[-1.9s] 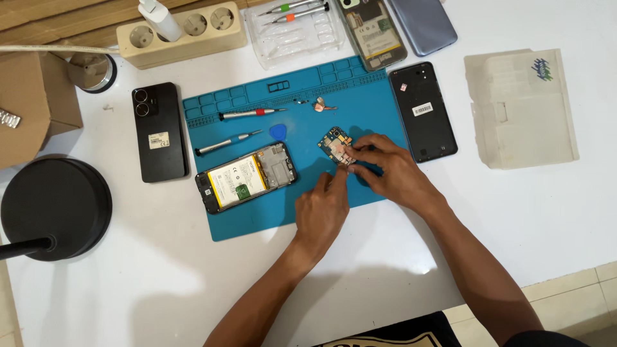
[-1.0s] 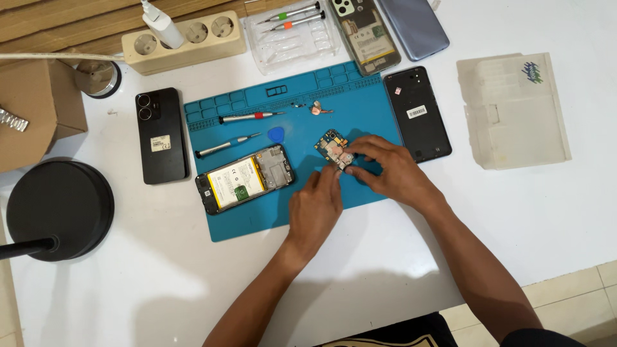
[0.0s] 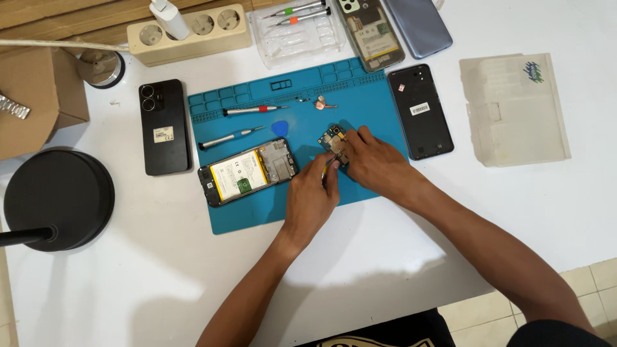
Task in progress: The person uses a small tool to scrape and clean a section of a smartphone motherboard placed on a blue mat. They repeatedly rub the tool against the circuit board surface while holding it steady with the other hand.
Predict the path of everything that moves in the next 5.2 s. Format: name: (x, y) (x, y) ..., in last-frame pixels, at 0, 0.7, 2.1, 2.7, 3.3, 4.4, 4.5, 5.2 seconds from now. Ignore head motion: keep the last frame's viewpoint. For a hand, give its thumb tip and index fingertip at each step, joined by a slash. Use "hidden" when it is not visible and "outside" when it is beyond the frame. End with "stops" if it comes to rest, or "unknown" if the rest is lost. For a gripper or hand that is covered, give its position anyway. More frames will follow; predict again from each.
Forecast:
smartphone motherboard: (335, 143) (299, 308) (244, 283) (263, 204) (283, 182) (287, 185) (286, 185) (292, 187)
left hand: (337, 164)/(333, 156) outside/(287, 334) (207, 333)/(207, 328) (237, 237)/(239, 234) (258, 213)/(258, 212) (266, 213)/(265, 213) (266, 213)/(265, 212) (273, 214)/(277, 205)
right hand: (350, 168)/(345, 143) (318, 324)/(321, 300) (245, 322)/(241, 302) (264, 236)/(258, 223) (283, 212)/(281, 196) (287, 212)/(284, 198) (287, 212)/(283, 198) (292, 211)/(288, 198)

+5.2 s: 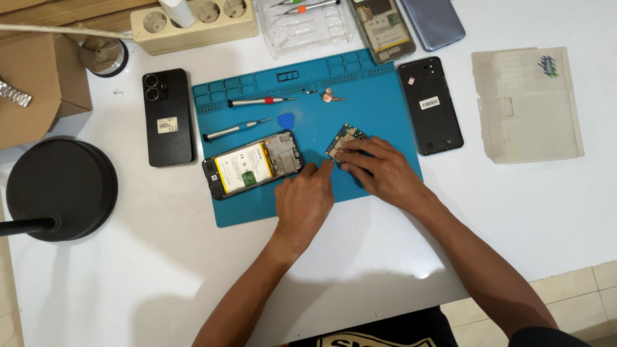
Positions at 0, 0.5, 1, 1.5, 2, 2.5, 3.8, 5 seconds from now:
smartphone motherboard: (345, 144) (357, 186) (376, 176) (361, 152) (368, 138) (389, 159) (365, 154) (389, 173)
left hand: (322, 175)/(326, 165) (338, 214)/(334, 215) (350, 209)/(352, 202) (339, 182)/(336, 182) (345, 172)/(346, 169) (373, 188)/(370, 187) (350, 178)/(347, 177) (373, 194)/(368, 193)
right hand: (344, 171)/(340, 156) (355, 214)/(354, 199) (374, 206)/(370, 191) (359, 181)/(358, 166) (367, 167)/(364, 153) (385, 188)/(385, 171) (363, 178)/(361, 165) (386, 196)/(385, 182)

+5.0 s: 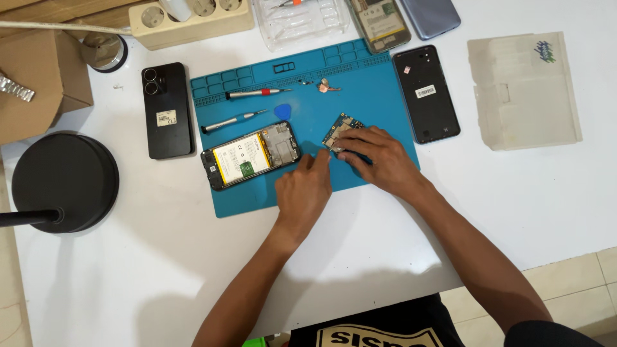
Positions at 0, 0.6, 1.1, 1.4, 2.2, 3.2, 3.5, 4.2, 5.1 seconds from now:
smartphone motherboard: (342, 134) (346, 118) (338, 107) (338, 105) (322, 73) (323, 77) (327, 75) (324, 80) (324, 72)
left hand: (326, 158)/(322, 158) (329, 145)/(328, 142) (324, 132)/(319, 133) (321, 133)/(317, 133) (303, 99)/(299, 96) (305, 111)/(304, 106) (313, 104)/(308, 106) (306, 107)/(306, 100) (307, 101)/(304, 99)
right hand: (340, 159)/(338, 143) (345, 144)/(343, 129) (337, 136)/(336, 116) (337, 132)/(336, 112) (317, 88)/(322, 80) (319, 99)/(319, 89) (326, 95)/(324, 86) (333, 103)/(320, 89) (325, 88)/(323, 80)

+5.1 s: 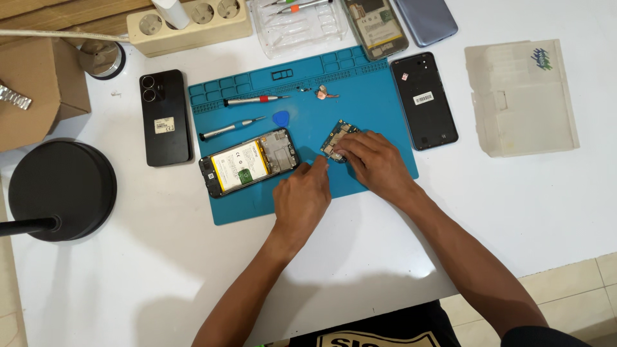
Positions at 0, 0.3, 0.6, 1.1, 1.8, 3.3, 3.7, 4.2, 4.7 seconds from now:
left hand: (325, 168)/(321, 165) (324, 172)/(323, 164) (328, 169)/(325, 166) (322, 168)/(320, 167) (316, 181)/(322, 169) (322, 173)/(320, 165) (321, 169)/(318, 170) (322, 169)/(317, 168) (333, 169)/(328, 169)
right hand: (341, 154)/(339, 147) (346, 164)/(338, 152) (350, 161)/(340, 150) (342, 157)/(339, 149) (343, 169)/(334, 160) (336, 164)/(333, 155) (337, 159)/(336, 152) (334, 162)/(336, 154) (344, 153)/(353, 150)

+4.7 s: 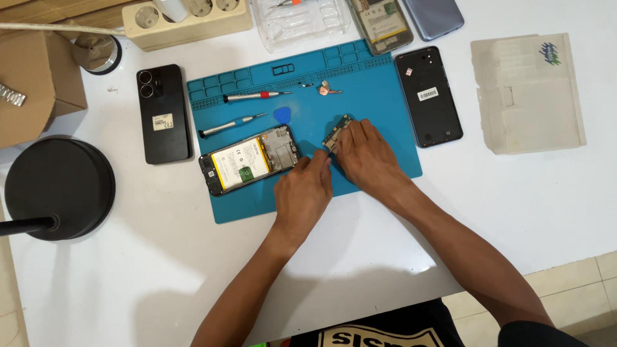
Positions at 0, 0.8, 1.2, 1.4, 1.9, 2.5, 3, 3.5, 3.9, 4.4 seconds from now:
left hand: (328, 161)/(323, 162) (333, 151)/(326, 150) (330, 154)/(324, 155) (327, 154)/(324, 152) (330, 155)/(324, 157) (326, 158)/(319, 159) (324, 159)/(318, 158) (331, 159)/(324, 159) (330, 155)/(327, 153) (326, 153)/(320, 155)
right hand: (340, 146)/(348, 143) (336, 74)/(344, 73) (338, 87)/(344, 83) (342, 98)/(340, 90) (348, 152)/(340, 142) (340, 154)/(339, 140) (341, 149)/(341, 140) (341, 155)/(339, 144) (344, 151)/(339, 140) (339, 151)/(342, 134)

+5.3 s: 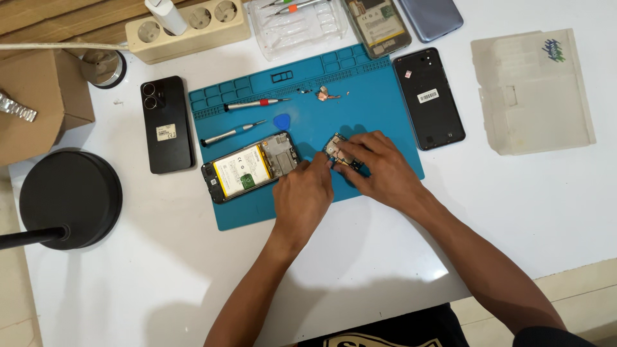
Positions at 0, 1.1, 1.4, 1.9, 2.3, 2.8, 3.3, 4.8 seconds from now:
left hand: (328, 163)/(322, 167) (335, 160)/(330, 157) (331, 158)/(326, 162) (334, 160)/(326, 166) (337, 161)/(330, 169) (335, 160)/(328, 166) (337, 160)/(330, 167) (327, 159)/(322, 159)

